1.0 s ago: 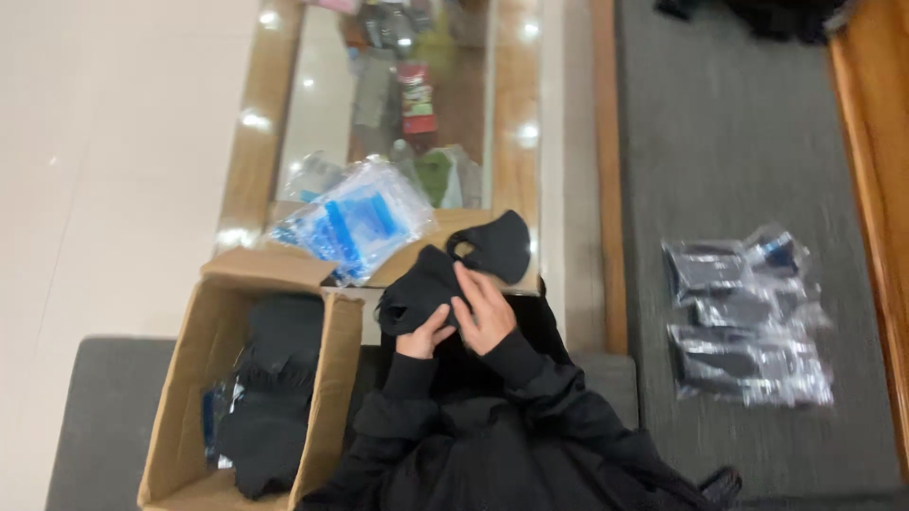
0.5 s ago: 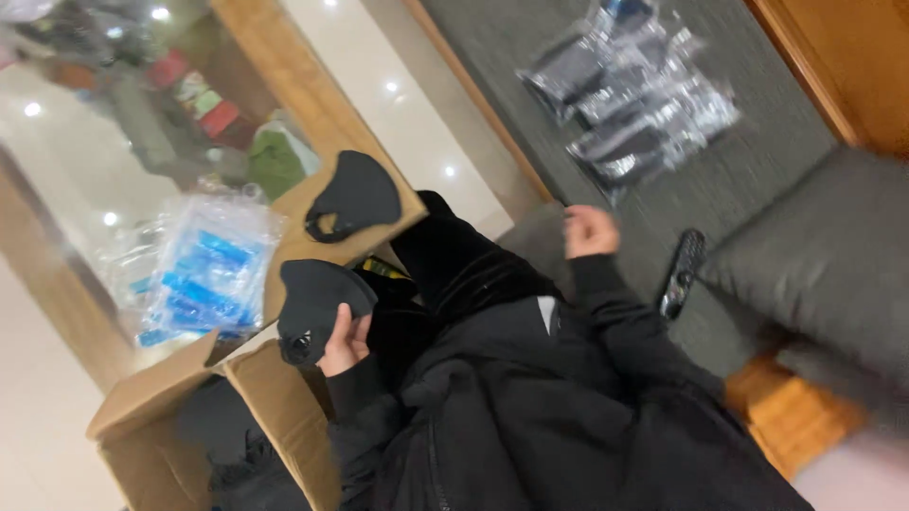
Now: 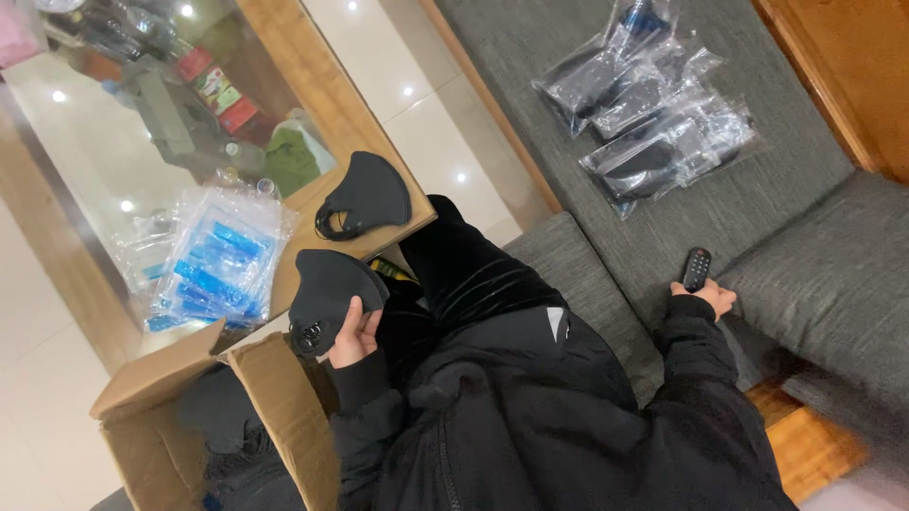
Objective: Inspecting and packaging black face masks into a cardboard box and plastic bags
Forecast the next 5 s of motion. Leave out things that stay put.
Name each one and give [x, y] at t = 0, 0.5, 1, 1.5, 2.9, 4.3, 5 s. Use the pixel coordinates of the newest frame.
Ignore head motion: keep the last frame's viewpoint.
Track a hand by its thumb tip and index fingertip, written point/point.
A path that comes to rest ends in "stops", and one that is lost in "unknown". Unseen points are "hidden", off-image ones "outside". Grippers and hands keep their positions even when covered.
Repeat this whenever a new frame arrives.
stack of black face masks: [334, 295] [337, 290] [323, 294] [326, 291] [316, 292] [312, 303] [317, 297]
black remote control: [693, 278] [651, 277] [631, 283] [602, 291] stops
single black face mask: hidden hidden hidden hidden [305, 289] [370, 195] [361, 199]
left hand: [358, 293]/[353, 320] [361, 292]/[364, 312] [348, 291]/[347, 294] [350, 291]/[345, 290] [361, 276]/[343, 271] [335, 298]/[341, 303] [338, 292]/[340, 293]
right hand: [671, 283]/[701, 280] [657, 284]/[669, 266] unknown

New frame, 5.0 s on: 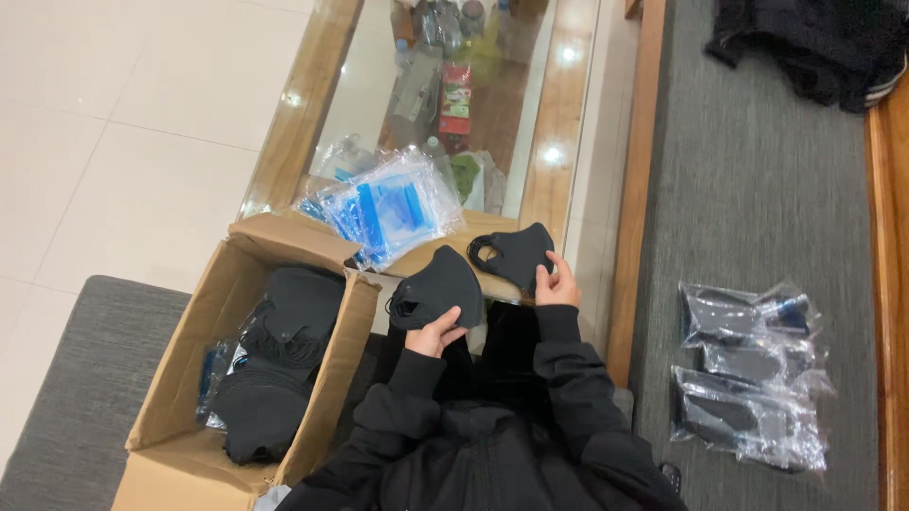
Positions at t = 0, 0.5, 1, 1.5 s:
left hand: [461, 303]/[449, 302] [483, 311]/[459, 293] [484, 312]/[469, 298] [479, 312]/[461, 294]
right hand: [544, 267]/[549, 255] [481, 297]/[494, 266] [487, 303]/[496, 271] [491, 301]/[492, 283]

